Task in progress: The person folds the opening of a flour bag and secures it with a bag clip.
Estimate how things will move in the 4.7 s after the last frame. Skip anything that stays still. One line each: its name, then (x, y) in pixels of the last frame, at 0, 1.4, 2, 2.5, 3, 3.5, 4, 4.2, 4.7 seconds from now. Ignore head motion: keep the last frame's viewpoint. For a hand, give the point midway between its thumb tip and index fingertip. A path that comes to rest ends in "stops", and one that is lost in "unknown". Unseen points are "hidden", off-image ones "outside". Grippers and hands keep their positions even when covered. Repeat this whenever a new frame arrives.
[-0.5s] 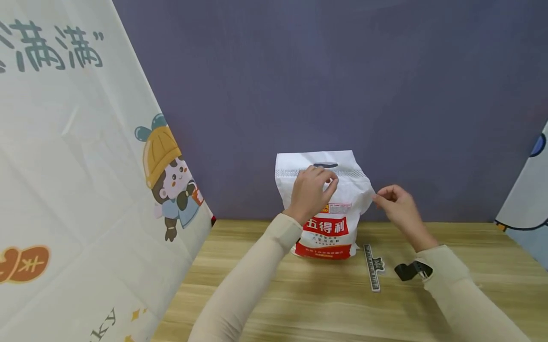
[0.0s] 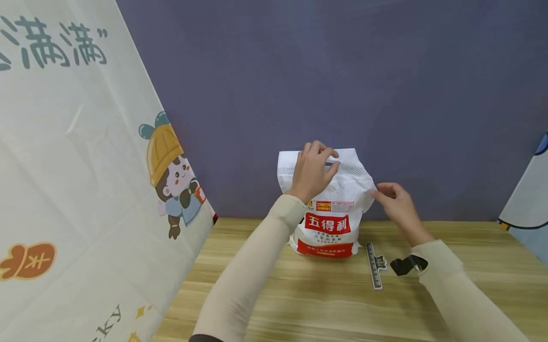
right hand: (379, 188) (364, 189) (365, 191) (370, 195) (372, 196) (372, 198) stops

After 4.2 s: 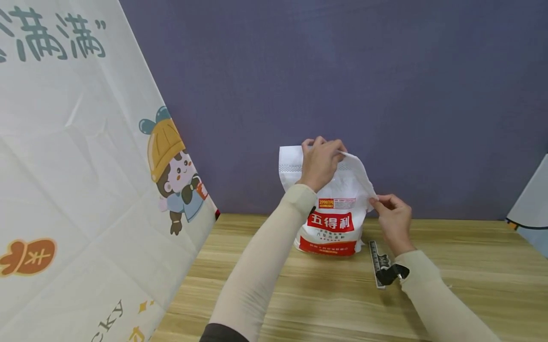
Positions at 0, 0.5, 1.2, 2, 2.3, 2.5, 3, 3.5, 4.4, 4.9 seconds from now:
left hand: (349, 153) (348, 154) (349, 153) (345, 153) (343, 152) (342, 152) (357, 163) (358, 171) (351, 168) (350, 166)
right hand: (375, 199) (375, 200) (376, 197) (373, 191) (368, 186) (366, 185) (364, 186) (362, 187) (363, 188) (369, 192)

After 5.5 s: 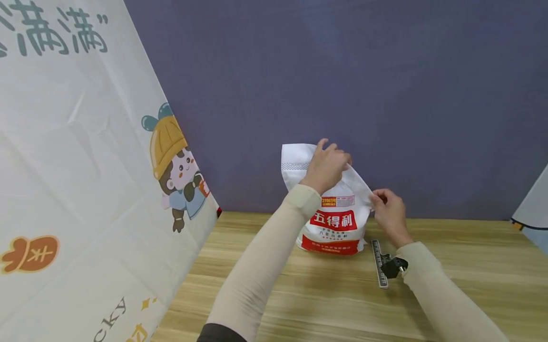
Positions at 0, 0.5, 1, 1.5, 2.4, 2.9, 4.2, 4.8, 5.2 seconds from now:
right hand: (377, 196) (380, 199) (381, 199) (381, 200) (383, 202) (393, 210) (391, 257) (398, 262) (400, 259)

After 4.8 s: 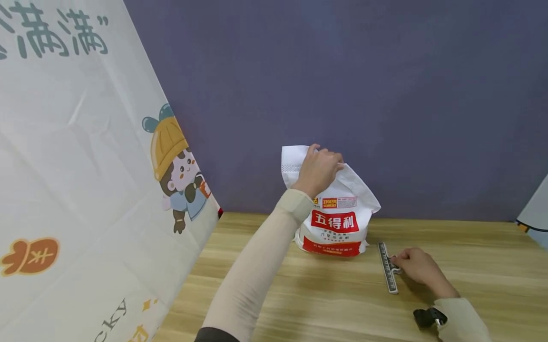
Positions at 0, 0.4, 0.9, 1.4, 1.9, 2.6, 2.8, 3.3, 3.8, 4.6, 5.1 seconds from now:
long bag clip: (389, 267) (393, 265) (395, 257) (395, 237) (393, 231) (391, 228) (390, 226) (391, 217) (387, 207) (384, 195) (382, 190)
right hand: (401, 265) (402, 261) (404, 251) (407, 237) (405, 234) (402, 230) (404, 227) (405, 218) (402, 206) (398, 194) (396, 188)

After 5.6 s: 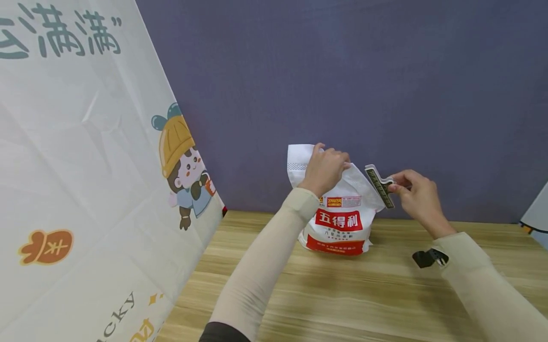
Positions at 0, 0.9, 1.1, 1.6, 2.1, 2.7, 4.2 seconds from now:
long bag clip: (381, 186) (376, 184) (374, 184) (371, 186) (368, 188) stops
right hand: (395, 183) (389, 178) (388, 177) (384, 180) (380, 181) stops

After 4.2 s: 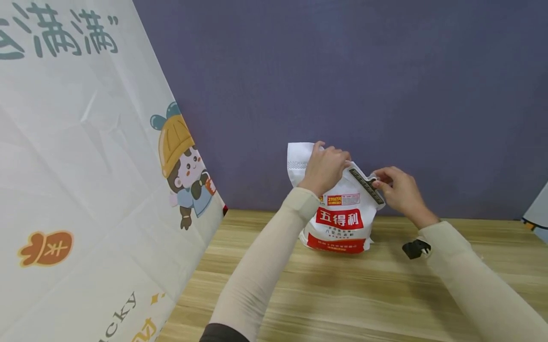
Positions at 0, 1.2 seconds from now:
left hand: (354, 162) (349, 150)
right hand: (378, 179) (397, 187)

